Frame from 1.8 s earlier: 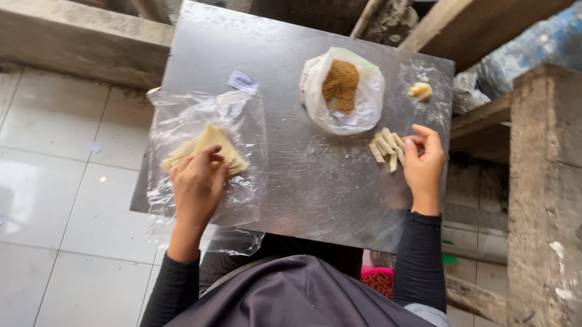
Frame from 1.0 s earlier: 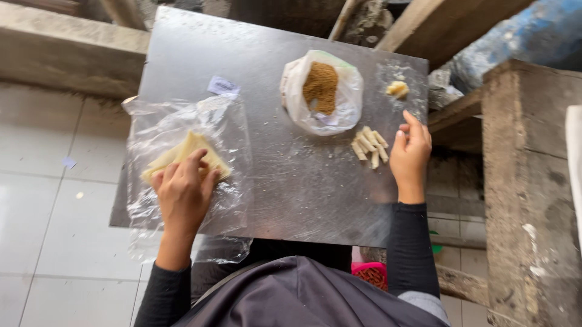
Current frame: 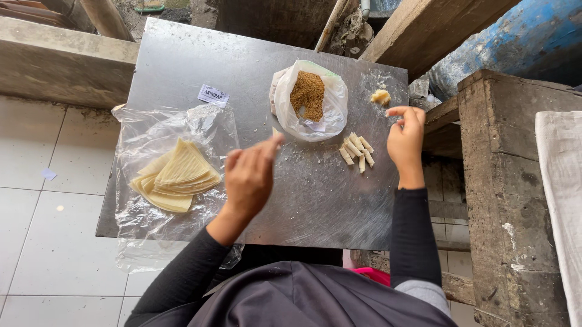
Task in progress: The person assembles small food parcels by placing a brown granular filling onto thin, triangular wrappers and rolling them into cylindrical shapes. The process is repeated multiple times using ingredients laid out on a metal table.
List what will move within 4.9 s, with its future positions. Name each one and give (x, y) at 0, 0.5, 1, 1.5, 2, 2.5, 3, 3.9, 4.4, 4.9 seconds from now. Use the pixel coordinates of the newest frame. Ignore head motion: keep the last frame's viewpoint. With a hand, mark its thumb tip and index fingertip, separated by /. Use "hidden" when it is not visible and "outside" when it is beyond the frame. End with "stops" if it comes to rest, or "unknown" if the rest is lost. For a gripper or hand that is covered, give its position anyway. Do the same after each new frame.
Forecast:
thin triangular pastry wrapper: (276, 135) (302, 177) (302, 179) (301, 180) (301, 178) (301, 178) (301, 178) (301, 178) (298, 183) (300, 177)
small white paper scoop: (314, 125) (314, 125) (314, 125) (314, 125) (314, 125) (311, 112) (308, 104) (310, 175) (299, 180) (309, 175)
left hand: (273, 152)/(275, 133) (292, 181)/(289, 161) (289, 183)/(287, 162) (289, 183)/(286, 164) (290, 189)/(284, 164) (285, 187)/(284, 164) (285, 186)/(281, 163) (284, 185)/(279, 162) (282, 184)/(280, 163) (288, 185)/(284, 162)
right hand: (398, 125)/(388, 113) (334, 166)/(317, 156) (322, 170)/(304, 157) (315, 168)/(303, 156) (328, 126)/(330, 104) (326, 116)/(330, 92) (316, 101)/(315, 78) (322, 179)/(326, 156) (308, 181)/(295, 162) (323, 167)/(314, 150)

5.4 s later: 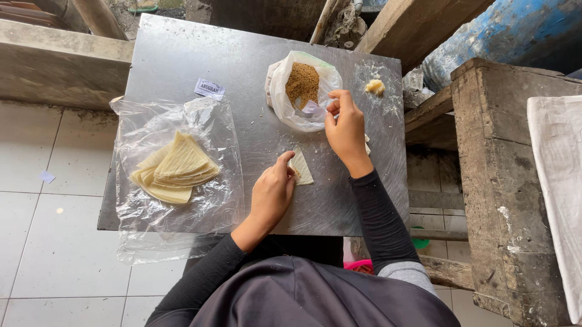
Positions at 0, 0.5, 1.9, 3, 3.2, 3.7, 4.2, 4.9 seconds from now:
thin triangular pastry wrapper: (300, 168) (303, 167) (297, 161) (301, 158) (299, 156) (299, 154) (300, 155) (303, 159)
left hand: (293, 177)/(290, 152) (296, 175)/(294, 151) (293, 176)/(297, 157) (299, 168)/(304, 142) (301, 168)/(301, 135) (295, 168)/(308, 151) (293, 171)/(308, 154) (293, 167)/(301, 149)
right hand: (328, 110)/(332, 93) (315, 176)/(319, 159) (298, 188)/(311, 150) (305, 166)/(311, 136) (302, 166)/(306, 134) (303, 170)/(313, 142) (303, 174)/(314, 144) (304, 168)/(312, 143)

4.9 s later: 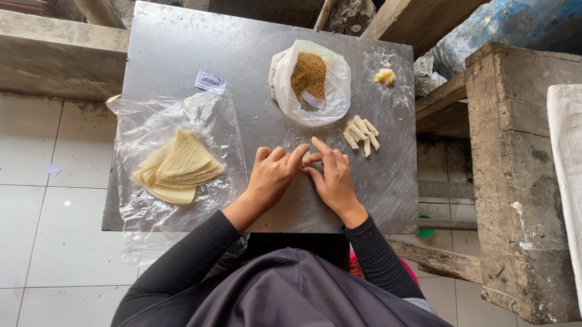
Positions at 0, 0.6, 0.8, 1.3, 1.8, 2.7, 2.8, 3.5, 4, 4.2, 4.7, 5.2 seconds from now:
thin triangular pastry wrapper: (187, 155) (187, 155) (187, 155) (187, 155) (187, 155) (187, 155) (187, 155) (187, 155) (187, 156) (187, 155) (297, 154) (295, 159)
left hand: (295, 165)/(303, 146) (299, 156)/(301, 137) (300, 153)/(303, 134) (295, 155)/(302, 135) (299, 158)/(293, 137) (300, 158)/(296, 135) (301, 157)/(295, 134) (276, 132)/(261, 104) (183, 166)/(152, 151) (178, 163)/(157, 146) (280, 154)/(275, 134) (284, 165)/(277, 145)
right hand: (307, 166)/(314, 140) (306, 159)/(314, 135) (306, 156)/(314, 135) (308, 158)/(314, 132) (306, 157)/(319, 133) (325, 156)/(309, 147) (321, 154)/(314, 139) (307, 144)/(316, 122) (377, 124)/(389, 107) (373, 131)/(389, 116) (400, 103)/(394, 79) (388, 110)/(374, 97)

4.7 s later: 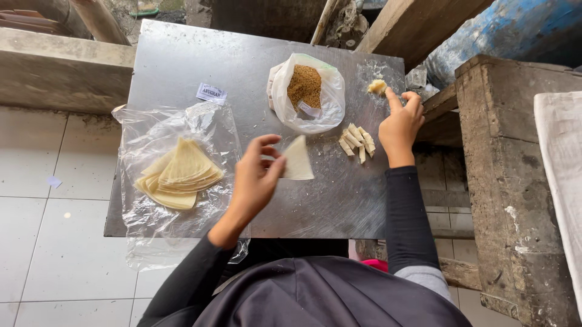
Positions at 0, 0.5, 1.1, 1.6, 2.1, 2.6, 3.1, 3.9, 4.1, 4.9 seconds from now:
small white paper scoop: (309, 109) (309, 109) (309, 109) (309, 109) (306, 99) (303, 98) (309, 101) (300, 167) (294, 166) (295, 167)
left hand: (281, 160)/(276, 141) (284, 171)/(278, 152) (284, 172)/(277, 154) (282, 173)/(276, 155) (283, 173)/(275, 154) (284, 173)/(276, 155) (283, 174)/(274, 154) stops
right hand: (394, 112)/(387, 90) (383, 119)/(369, 107) (308, 156)/(296, 143) (326, 121)/(321, 103) (317, 108)/(314, 86) (311, 95)/(306, 75) (317, 100)/(314, 83) (308, 170)/(304, 154) (303, 173)/(294, 157) (307, 173)/(296, 156)

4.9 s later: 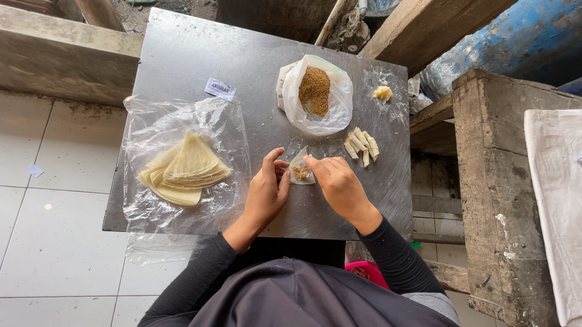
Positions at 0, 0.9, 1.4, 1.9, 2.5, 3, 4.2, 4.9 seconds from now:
small white paper scoop: (305, 167) (301, 167) (324, 117) (316, 110) stops
left hand: (287, 174)/(279, 150) (287, 174)/(280, 150) (291, 176)/(287, 153) (293, 176)/(292, 153) (295, 174)/(293, 150) (298, 175)/(292, 148) (297, 184)/(302, 162) (300, 172)/(304, 153)
right hand: (317, 173)/(307, 156) (309, 170)/(297, 156) (337, 119)/(341, 103) (333, 113)/(333, 96) (313, 179)/(321, 159) (314, 179)/(320, 159) (304, 177)/(308, 154) (306, 172)/(312, 147)

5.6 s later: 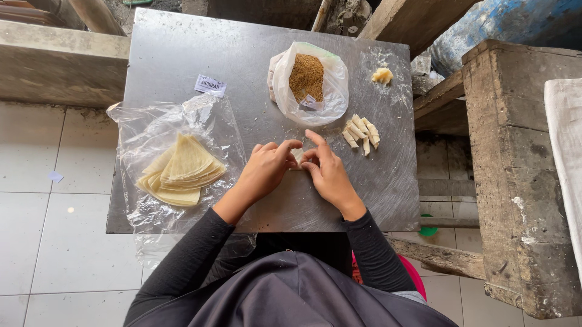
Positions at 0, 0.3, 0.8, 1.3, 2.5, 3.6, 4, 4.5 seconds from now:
thin triangular pastry wrapper: (298, 156) (300, 158) (298, 157) (298, 153) (298, 149) (295, 140) hidden hidden
left hand: (294, 164)/(299, 145) (297, 165)/(301, 147) (295, 158)/(297, 144) (296, 156)/(288, 140) (293, 149)/(281, 127) (175, 149)/(160, 138) (182, 163)/(149, 149) (176, 168)/(154, 152)
right hand: (305, 164)/(308, 131) (303, 165)/(309, 137) (303, 160)/(307, 131) (299, 156)/(308, 132) (301, 149)/(312, 125) (295, 141)/(297, 117) (349, 126)/(362, 107) (376, 130)/(394, 113)

